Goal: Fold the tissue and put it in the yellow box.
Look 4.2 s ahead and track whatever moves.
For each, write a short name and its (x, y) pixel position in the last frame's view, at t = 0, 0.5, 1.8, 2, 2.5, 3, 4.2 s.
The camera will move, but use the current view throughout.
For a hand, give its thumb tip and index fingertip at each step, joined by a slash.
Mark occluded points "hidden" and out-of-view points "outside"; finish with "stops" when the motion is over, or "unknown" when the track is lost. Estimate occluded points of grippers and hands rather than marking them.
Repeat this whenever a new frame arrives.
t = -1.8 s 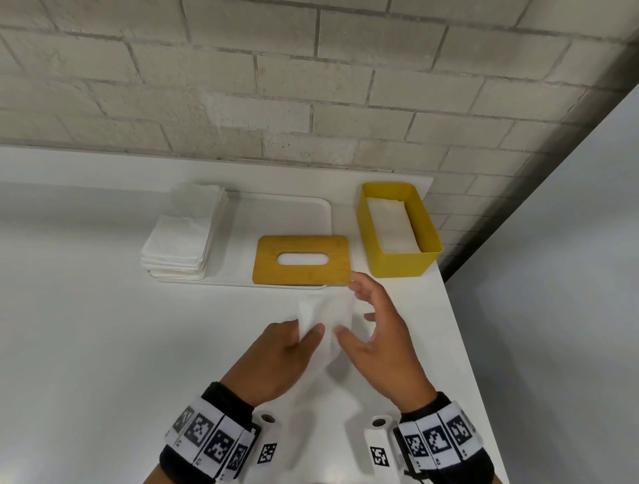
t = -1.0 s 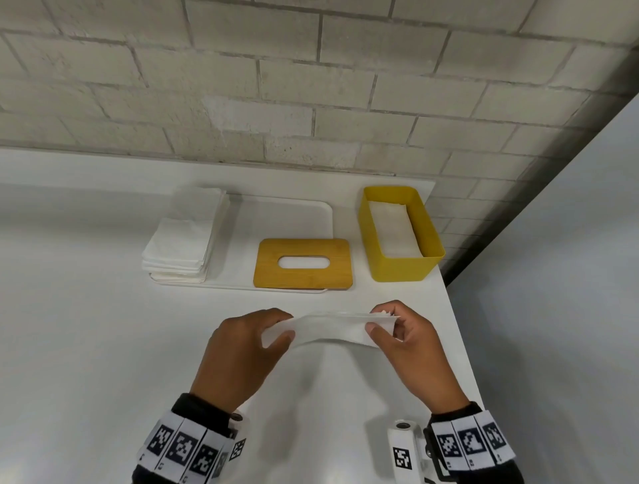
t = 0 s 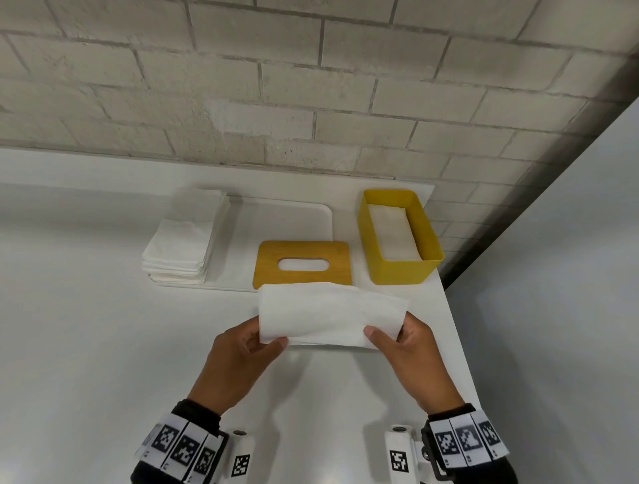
white tissue: (330, 315) (331, 339) (328, 343) (330, 330) (330, 328) (335, 332) (341, 272)
left hand: (283, 340)/(287, 321) (294, 330)/(300, 319) (283, 356)/(289, 345) (287, 346)/(290, 330) (285, 342)/(289, 330) (298, 335)/(301, 318) (322, 289)/(326, 282)
right hand: (370, 328)/(370, 309) (373, 345)/(364, 328) (368, 350)/(361, 348) (372, 341)/(366, 336) (372, 337)/(370, 332) (371, 341)/(367, 334) (353, 281)/(351, 271)

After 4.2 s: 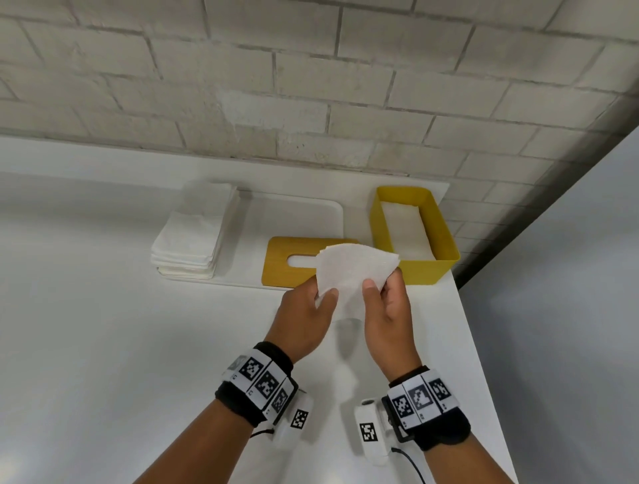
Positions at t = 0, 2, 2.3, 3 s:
white tissue: (353, 269) hidden (426, 202) (418, 232)
left hand: (333, 286)/(338, 280) (274, 324)/(284, 321) (271, 327)/(285, 323) (272, 329)/(287, 327)

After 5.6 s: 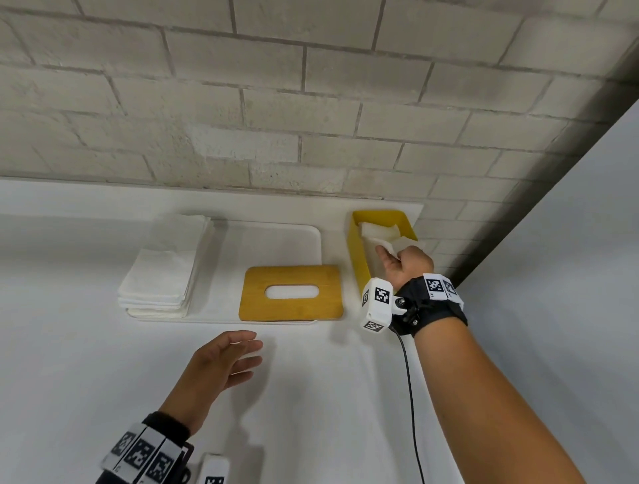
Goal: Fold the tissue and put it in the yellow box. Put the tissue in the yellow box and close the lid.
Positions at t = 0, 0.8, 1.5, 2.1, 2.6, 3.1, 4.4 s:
white tissue: (387, 242) (396, 271) (250, 376) (177, 406) (142, 407) (133, 412) (133, 412)
yellow box: (383, 254) (400, 275) (245, 383) (173, 402) (143, 402) (143, 408) (143, 408)
bunch of white tissues: hidden hidden hidden hidden hidden (131, 267) (161, 251)
left hand: (250, 344)/(255, 338) (246, 380)/(261, 373) (160, 393)/(170, 358) (80, 415)/(89, 386) (41, 404)/(60, 380) outside/(7, 313) (111, 263)/(123, 267)
right hand: (397, 245)/(394, 257) (433, 308)/(428, 288) (322, 348)/(294, 329) (236, 348)/(225, 336) (214, 352)/(207, 348) (192, 277)/(185, 279) (162, 260)/(174, 250)

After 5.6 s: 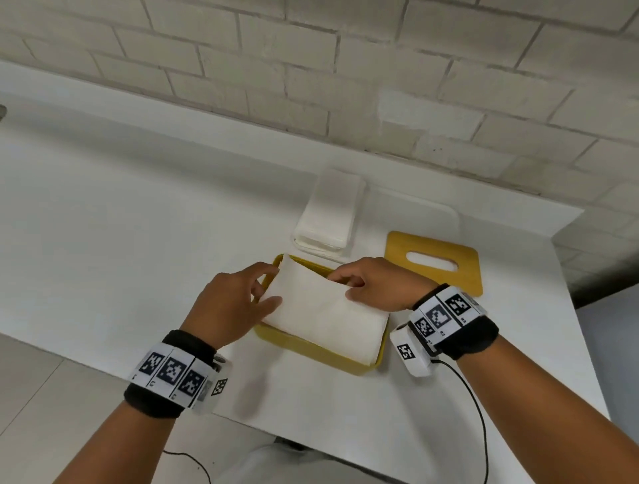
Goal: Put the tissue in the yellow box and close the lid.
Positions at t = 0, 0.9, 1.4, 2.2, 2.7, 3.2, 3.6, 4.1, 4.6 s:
bunch of white tissues: (330, 208) (330, 208) (330, 208) (329, 197) (327, 200) (319, 232) (306, 286) (320, 306) (317, 310)
left hand: (279, 295)/(277, 270) (295, 240)/(299, 232) (311, 203)/(304, 194) (306, 213)/(304, 217) (307, 208)/(305, 198) (298, 228)/(300, 170) (273, 279)/(268, 264) (292, 283)/(295, 253) (283, 291)/(289, 259)
right hand: (351, 292)/(323, 285) (338, 237)/(331, 228) (338, 203)/(346, 208) (315, 195)/(326, 205) (327, 194)/(335, 195) (331, 236)/(300, 204) (346, 296)/(333, 282) (355, 300)/(349, 285) (358, 309)/(345, 289)

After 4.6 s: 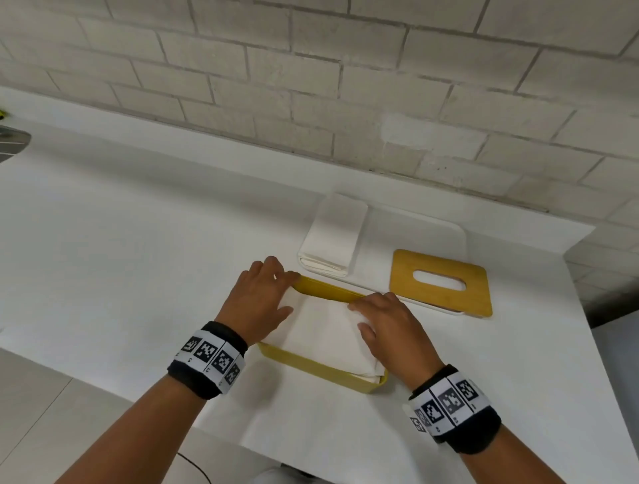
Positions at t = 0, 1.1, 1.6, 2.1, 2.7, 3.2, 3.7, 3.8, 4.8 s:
bunch of white tissues: (334, 232) (334, 232) (336, 228) (332, 222) (344, 197) (312, 296) (317, 309) (315, 309) (317, 322)
left hand: (288, 313)/(294, 281) (300, 225)/(308, 223) (307, 238)/(315, 232) (299, 237)/(314, 232) (297, 189)/(285, 184) (275, 277)/(267, 254) (264, 269)/(262, 244) (260, 278)/(256, 255) (275, 310)/(284, 296)
right hand: (364, 331)/(350, 311) (357, 226)/(360, 229) (348, 231)/(350, 229) (339, 223)/(342, 221) (353, 196)/(346, 184) (322, 291)/(314, 272) (342, 305)/(325, 293) (346, 315)/(333, 299) (332, 355)/(323, 321)

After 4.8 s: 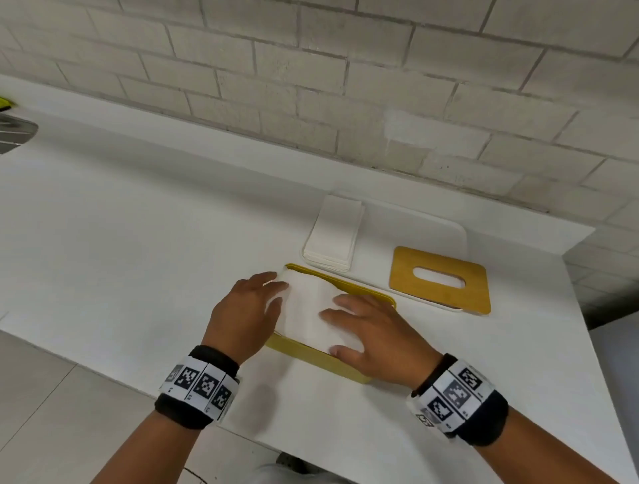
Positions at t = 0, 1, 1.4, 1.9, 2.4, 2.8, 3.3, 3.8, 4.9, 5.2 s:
yellow box: (327, 324) (336, 327) (362, 337) (383, 347) stops
slotted wooden lid: (439, 278) (442, 278) (457, 269) (391, 341) (387, 338) (390, 334) stops
bunch of white tissues: (318, 313) (367, 333) (367, 333) (367, 333) (367, 333) (367, 333) (367, 333) (367, 333) (387, 336) (388, 335)
left hand: (277, 301)/(285, 287) (286, 308)/(282, 279) (302, 317)/(295, 285) (316, 313)/(322, 290) (326, 306)/(332, 284) (325, 306)/(332, 283) (325, 305)/(333, 285) (321, 303)/(335, 289) (336, 364)/(324, 311) (331, 364)/(323, 313)
right hand: (332, 345)/(323, 312) (419, 299)/(425, 277) (427, 285)/(436, 259) (367, 393)/(357, 346) (359, 384)/(351, 339) (360, 382)/(353, 337) (362, 382)/(353, 338) (364, 381)/(355, 339) (451, 386)/(447, 347) (451, 378)/(450, 347)

